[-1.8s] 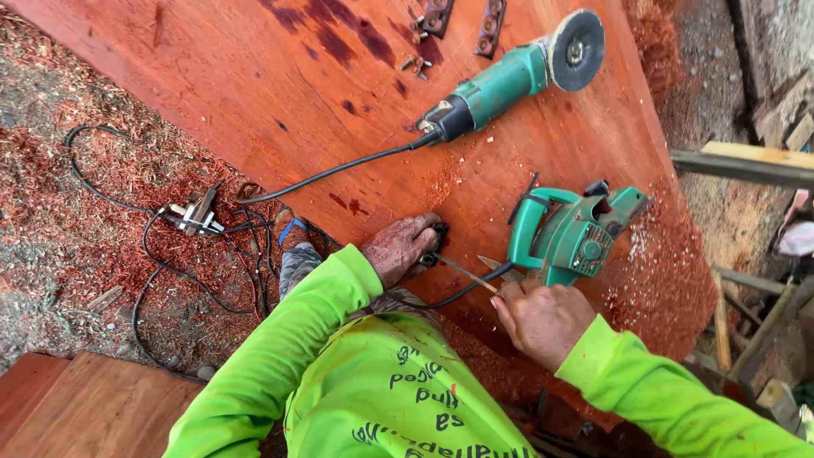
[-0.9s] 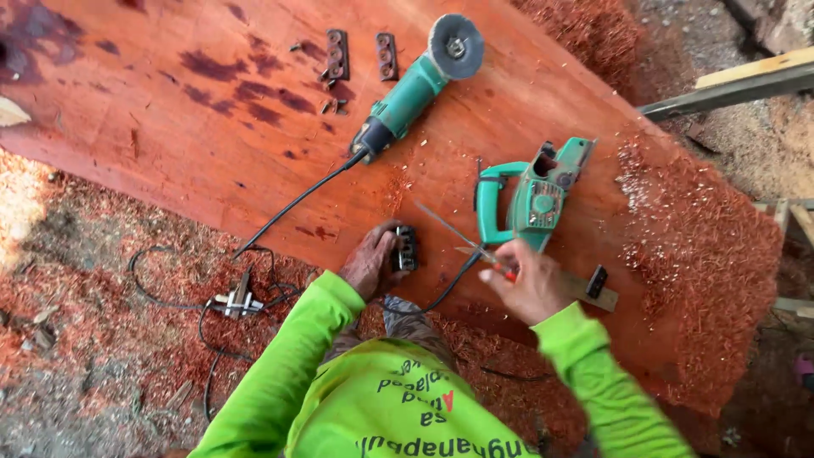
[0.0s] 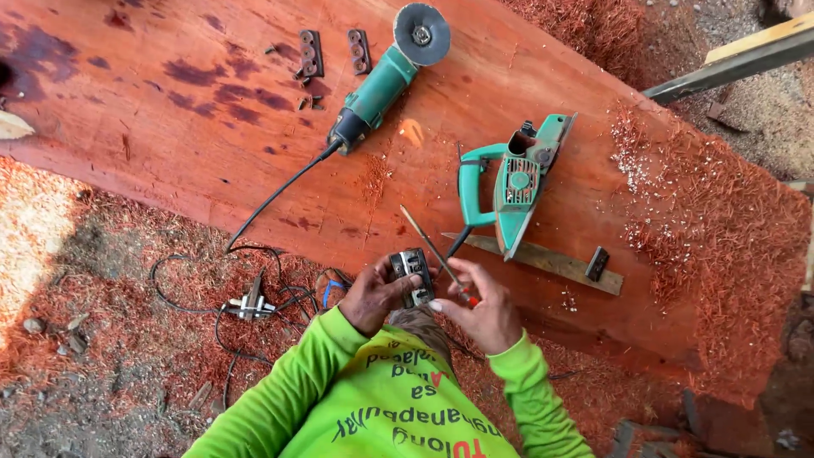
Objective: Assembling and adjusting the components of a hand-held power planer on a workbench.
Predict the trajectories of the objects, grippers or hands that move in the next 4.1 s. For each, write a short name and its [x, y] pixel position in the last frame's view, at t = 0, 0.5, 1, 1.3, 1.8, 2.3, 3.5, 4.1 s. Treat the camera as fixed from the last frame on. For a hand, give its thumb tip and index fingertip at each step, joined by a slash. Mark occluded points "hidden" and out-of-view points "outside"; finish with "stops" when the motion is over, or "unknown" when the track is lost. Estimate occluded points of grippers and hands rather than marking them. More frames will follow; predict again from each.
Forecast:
red-handled screwdriver: [441, 260] [448, 260] [496, 322] [497, 334] [491, 339] [488, 336] [489, 337] [481, 336]
black blade-setting gauge: [412, 276] [410, 272] [382, 260] [388, 263] [383, 267] [384, 267] [373, 262] [370, 260]
steel planer blade with adjusting plate: [410, 274] [407, 270] [379, 255] [385, 258] [378, 264] [380, 263] [370, 258] [366, 258]
left hand: [431, 280]/[425, 261] [424, 280]/[420, 245] [392, 279]/[386, 226] [398, 282]/[394, 232] [397, 281]/[394, 243] [393, 288]/[396, 242] [390, 278]/[385, 238] [387, 275]/[380, 235]
right hand: [433, 303]/[450, 267] [448, 300]/[450, 276] [521, 363]/[518, 330] [523, 375]/[522, 342] [518, 377]/[515, 345] [515, 373]/[512, 339] [521, 368]/[524, 344] [513, 363]/[510, 342]

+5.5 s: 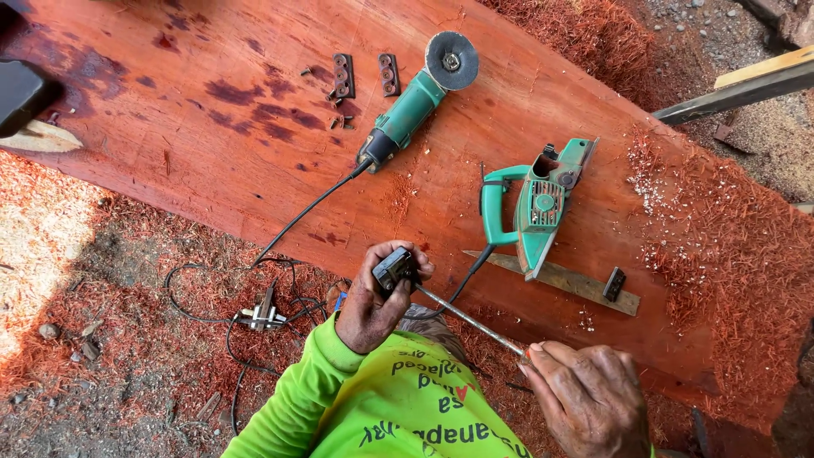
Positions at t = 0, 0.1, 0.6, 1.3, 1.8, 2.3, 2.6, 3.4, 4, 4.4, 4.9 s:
red-handled screwdriver: [493, 336] [494, 335] [492, 346] [488, 342] [482, 338] [479, 344] [492, 340] [491, 344] stops
right hand: [533, 373]/[536, 355] [533, 375]/[535, 354] [513, 385]/[532, 359] [514, 384]/[521, 373] [517, 376]/[521, 356] [509, 381]/[509, 378] [532, 384]/[537, 362] [519, 394]/[532, 362] [512, 396]/[528, 387] [513, 389]/[529, 383] [516, 382]/[528, 369]

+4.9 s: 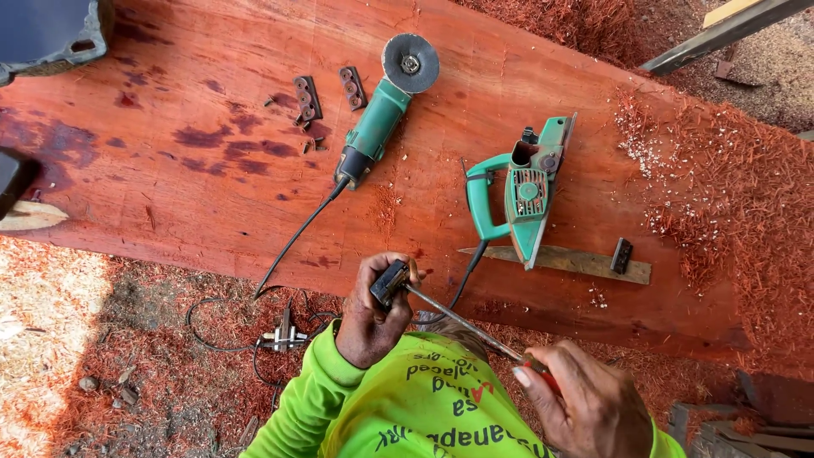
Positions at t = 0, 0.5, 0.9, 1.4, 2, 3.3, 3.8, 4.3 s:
green electric hand planer: [523, 191] [523, 191] [523, 191] [523, 191] [523, 191] [523, 191] [503, 191] [444, 292]
red-handled screwdriver: [488, 340] [492, 346] [610, 329] [588, 219] [579, 191] stops
black blade-setting gauge: [389, 282] [399, 286] [422, 269] [543, 288] [558, 238] [549, 221] stops
steel planer blade with adjusting plate: [385, 279] [395, 283] [418, 267] [539, 287] [556, 237] [629, 239] [618, 249] [560, 295]
left hand: [402, 298]/[403, 261] [406, 302]/[413, 265] [432, 287]/[430, 244] [545, 294]/[545, 264] [551, 245]/[540, 227] [557, 232]/[560, 200] [513, 204]/[473, 185] [416, 311]/[395, 286]
right hand: [523, 371]/[533, 355] [519, 378]/[528, 374] [629, 360]/[616, 355] [583, 242]/[592, 240] [582, 237]/[585, 209] [660, 238]/[605, 235] [653, 251]/[591, 250] [562, 314]/[557, 280]

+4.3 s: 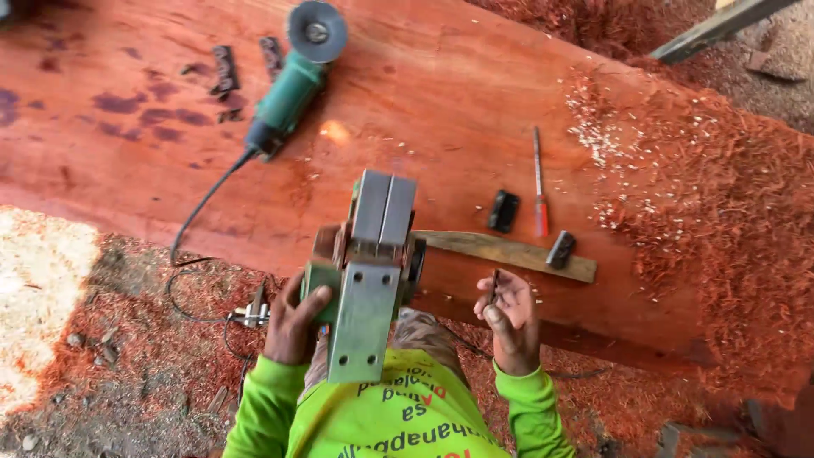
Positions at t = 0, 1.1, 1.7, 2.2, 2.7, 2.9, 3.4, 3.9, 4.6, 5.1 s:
green electric hand planer: [366, 274] [351, 329] [323, 334] [319, 329] [319, 329] [319, 329] [319, 329] [348, 322] [360, 320] [361, 321]
steel planer blade with adjusting plate: [493, 288] [401, 325] [390, 319] [387, 320] [377, 334] [371, 334] [359, 340] [345, 346] [355, 344] [355, 343]
left hand: [333, 290]/[326, 264] [332, 341]/[333, 316] [306, 330]/[299, 312] [308, 329]/[297, 324] [338, 374]/[350, 341] [342, 358]/[353, 351] [337, 347]/[343, 346] [319, 355]/[321, 355] [327, 351]/[331, 353] [328, 350]/[332, 352]
right hand: [487, 308]/[497, 272] [379, 342]/[431, 315] [373, 337]/[411, 311] [367, 340]/[411, 313] [360, 356]/[402, 320] [358, 355]/[395, 322] [360, 360]/[379, 331] [400, 327]/[409, 295] [412, 307]/[413, 295] [408, 316]/[412, 295]

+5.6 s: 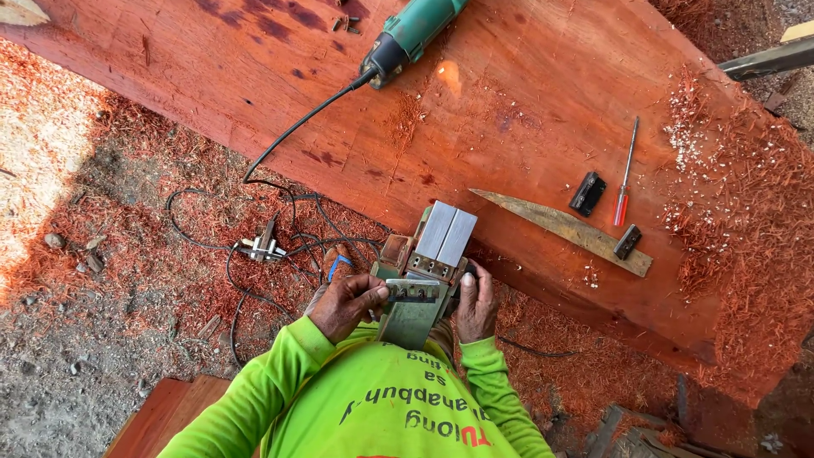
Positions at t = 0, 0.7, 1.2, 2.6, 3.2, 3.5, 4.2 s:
steel planer blade with adjusting plate: [413, 290] [412, 292] [414, 289] [425, 273] [434, 271] stops
left hand: [385, 294]/[386, 297] [386, 292]/[391, 298] [390, 296]/[393, 292] [391, 294]/[397, 278] [400, 290]/[410, 272] stops
right hand: [470, 279]/[471, 262] [443, 303]/[444, 303] [441, 302]/[443, 304] [439, 298]/[440, 299] [447, 292]/[448, 293] [449, 290]/[450, 291] [444, 295]/[445, 288]

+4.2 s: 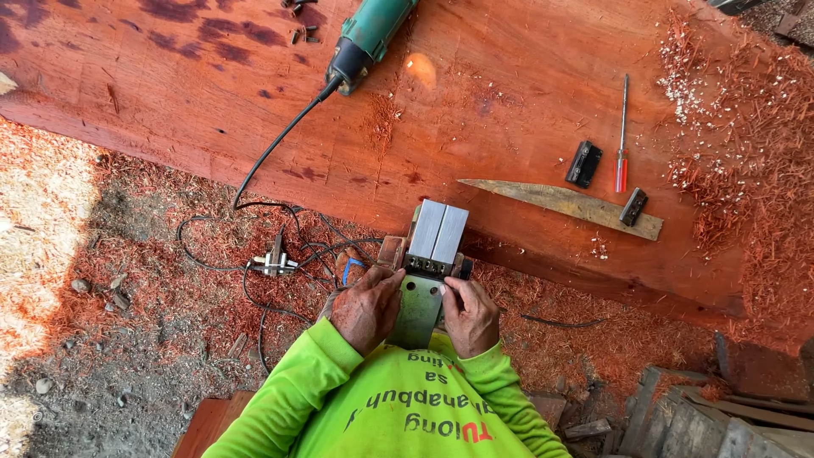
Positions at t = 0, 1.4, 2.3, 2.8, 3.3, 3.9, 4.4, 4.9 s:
green electric hand planer: [424, 272] [453, 279] [442, 234] stops
rusty three-hole clamp plate: hidden outside outside outside outside [335, 182] [412, 292] [407, 307]
left hand: [398, 294]/[405, 270] [400, 301]/[411, 275] [315, 149]/[310, 136] outside outside [343, 191]/[322, 144] [399, 307]/[427, 265] [373, 329]/[368, 323]
right hand: [445, 288]/[445, 281] [464, 290]/[467, 281] [476, 250]/[481, 246] unknown

